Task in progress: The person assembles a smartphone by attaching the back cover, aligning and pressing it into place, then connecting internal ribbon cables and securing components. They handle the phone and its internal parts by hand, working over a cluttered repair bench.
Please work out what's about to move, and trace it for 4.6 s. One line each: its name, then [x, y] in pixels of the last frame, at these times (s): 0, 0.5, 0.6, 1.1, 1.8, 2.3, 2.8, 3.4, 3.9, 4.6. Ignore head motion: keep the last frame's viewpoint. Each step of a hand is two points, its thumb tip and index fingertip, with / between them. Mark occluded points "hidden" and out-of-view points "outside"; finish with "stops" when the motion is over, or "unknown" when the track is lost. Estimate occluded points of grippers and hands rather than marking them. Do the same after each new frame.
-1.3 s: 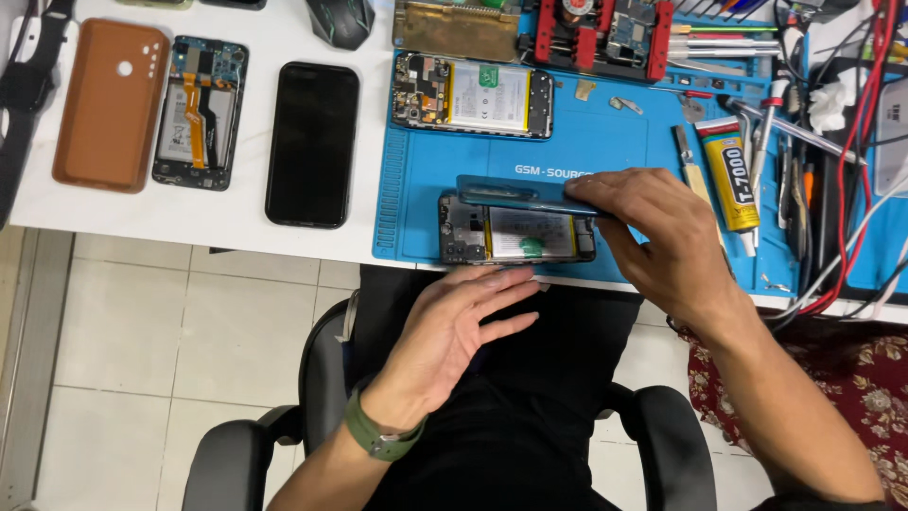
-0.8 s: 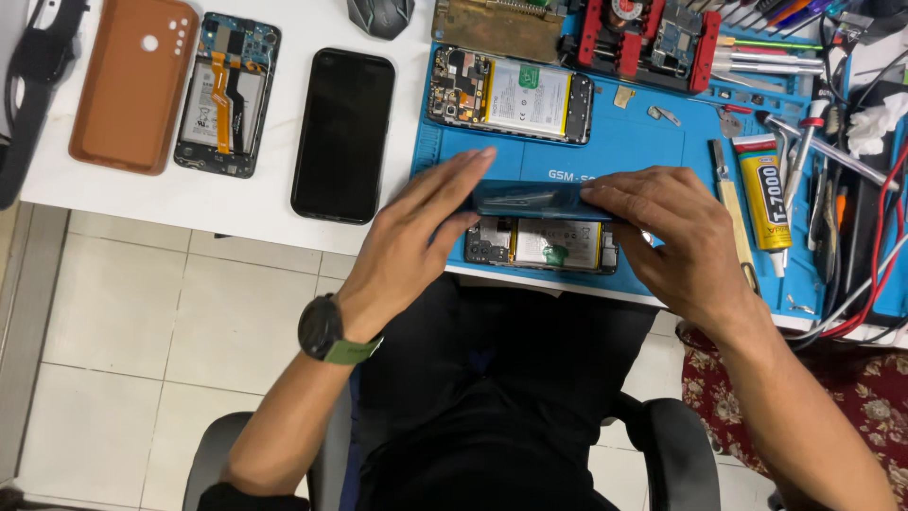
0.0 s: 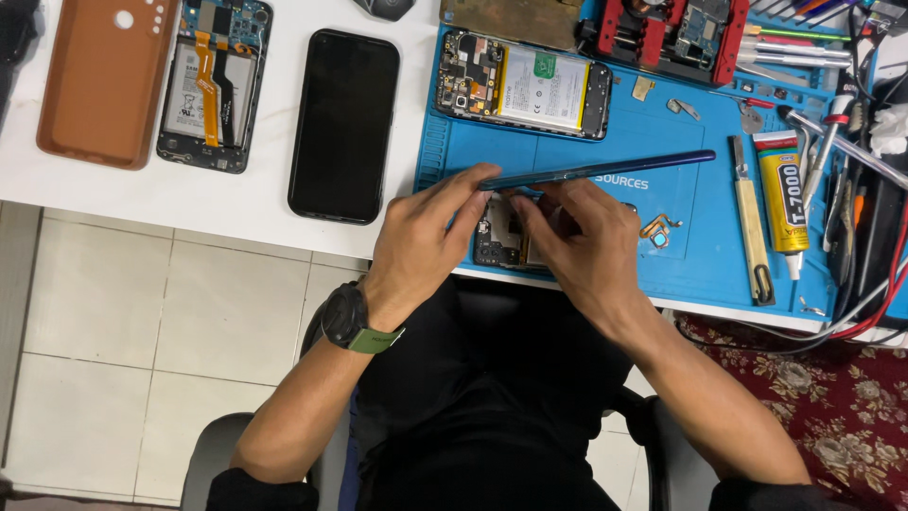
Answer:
right hand: [523, 208]/[536, 198] [529, 215]/[528, 205] [536, 214]/[532, 204] [529, 214]/[545, 213] [548, 214]/[550, 212] [530, 230]/[533, 224] [515, 249]/[524, 224] [534, 246]/[538, 240] [528, 242]/[531, 236] [555, 250]/[567, 255]

